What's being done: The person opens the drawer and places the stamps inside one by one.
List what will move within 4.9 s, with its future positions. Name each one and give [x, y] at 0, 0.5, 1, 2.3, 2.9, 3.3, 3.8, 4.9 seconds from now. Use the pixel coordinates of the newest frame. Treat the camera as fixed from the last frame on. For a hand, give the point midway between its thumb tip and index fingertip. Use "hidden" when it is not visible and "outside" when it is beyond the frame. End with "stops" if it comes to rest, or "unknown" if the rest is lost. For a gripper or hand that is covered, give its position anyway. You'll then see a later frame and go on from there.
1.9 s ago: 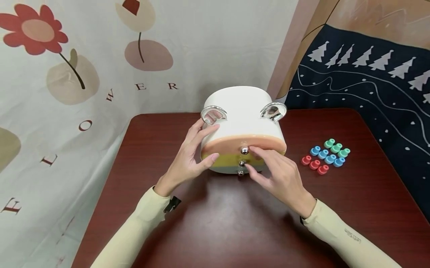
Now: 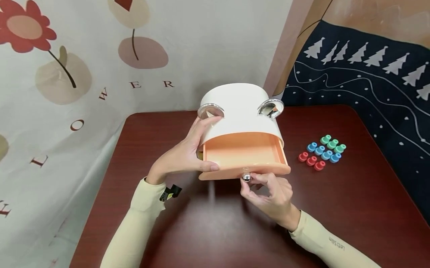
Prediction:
small red stamp: [303, 157] [303, 157] [303, 157] [303, 156] [299, 159] [300, 150] [286, 146] [229, 155]
right hand: [245, 180] [251, 188] [290, 182] [301, 157] [296, 161] [301, 152] [285, 148] [228, 158]

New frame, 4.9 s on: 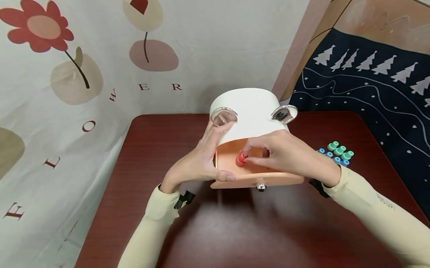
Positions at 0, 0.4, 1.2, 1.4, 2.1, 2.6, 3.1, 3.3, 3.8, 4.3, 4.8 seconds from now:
small red stamp: [323, 164] [323, 164] [323, 164] [323, 164] [323, 164] [322, 163] [318, 164] [317, 161] [317, 151] [294, 147] [272, 156]
right hand: [240, 162] [240, 162] [296, 150] [307, 152] [314, 160] [315, 163] [312, 163] [313, 160] [315, 151] [288, 149] [266, 156]

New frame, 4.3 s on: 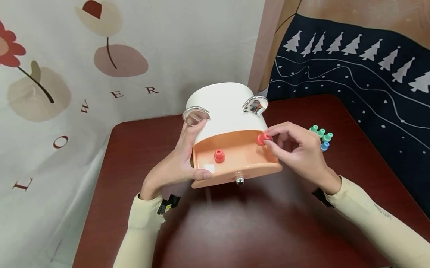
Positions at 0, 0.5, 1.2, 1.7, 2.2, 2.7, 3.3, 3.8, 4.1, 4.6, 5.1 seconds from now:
small red stamp: [263, 138] [243, 149] [239, 149] stops
small red stamp: [309, 156] [309, 156] [309, 156] [309, 156] [309, 156] [309, 156] [310, 156] [309, 157] [306, 163] [300, 160] [298, 154]
right hand: [261, 141] [241, 150] [240, 149] [272, 145] [295, 143] [303, 150] [307, 155] [307, 157] [303, 163] [298, 162] [297, 156]

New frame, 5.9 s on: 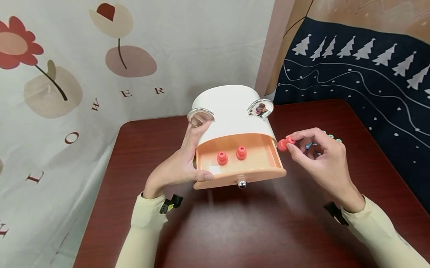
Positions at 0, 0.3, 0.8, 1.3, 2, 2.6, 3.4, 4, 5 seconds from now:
peach drawer with silver knob: [239, 162] [239, 162] [239, 162] [239, 162] [239, 162] [239, 164] [237, 156] [235, 149] [234, 144]
small red stamp: [222, 158] [222, 158] [222, 158] [222, 158] [222, 158] [222, 158] [220, 149] [219, 142] hidden
small red stamp: [241, 153] [241, 153] [241, 153] [241, 153] [241, 153] [241, 153] [239, 144] [236, 138] hidden
small red stamp: [284, 144] [275, 143] [262, 146] [257, 150] [257, 151] [257, 151] [253, 142] [251, 137] hidden
left hand: [206, 147] [206, 147] [206, 146] [205, 147] [206, 146] [206, 146] [206, 141] [206, 136] [204, 133]
right hand: [284, 144] [275, 144] [260, 149] [254, 152] [268, 163] [245, 189] [237, 177] [232, 166] [231, 160]

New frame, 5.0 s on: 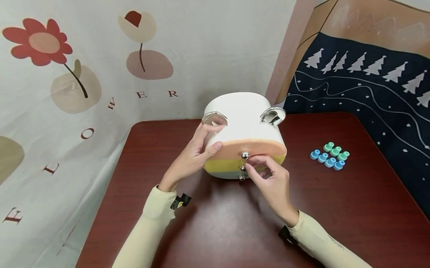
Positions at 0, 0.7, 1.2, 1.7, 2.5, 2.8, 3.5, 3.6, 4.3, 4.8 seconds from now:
yellow drawer with silver knob: [240, 165] [240, 165] [242, 163] [244, 167] [249, 178] [249, 182] stops
right hand: [241, 164] [237, 171] [238, 169] [238, 176] [241, 196] [240, 203] [244, 207] [244, 206] [261, 207] [293, 182]

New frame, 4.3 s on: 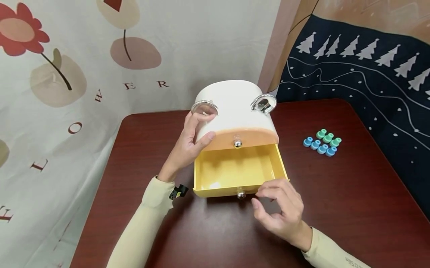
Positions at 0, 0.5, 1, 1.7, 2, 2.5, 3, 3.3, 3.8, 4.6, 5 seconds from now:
small blue stamp: [308, 141] [308, 141] [308, 141] [308, 141] [308, 141] [308, 141] [307, 142] [307, 142] [307, 143] [300, 147] [301, 145]
right hand: [252, 197] [284, 171] [299, 149] [295, 139] [295, 141] [301, 141] [304, 141] [304, 140] [304, 141] [299, 145] [301, 145]

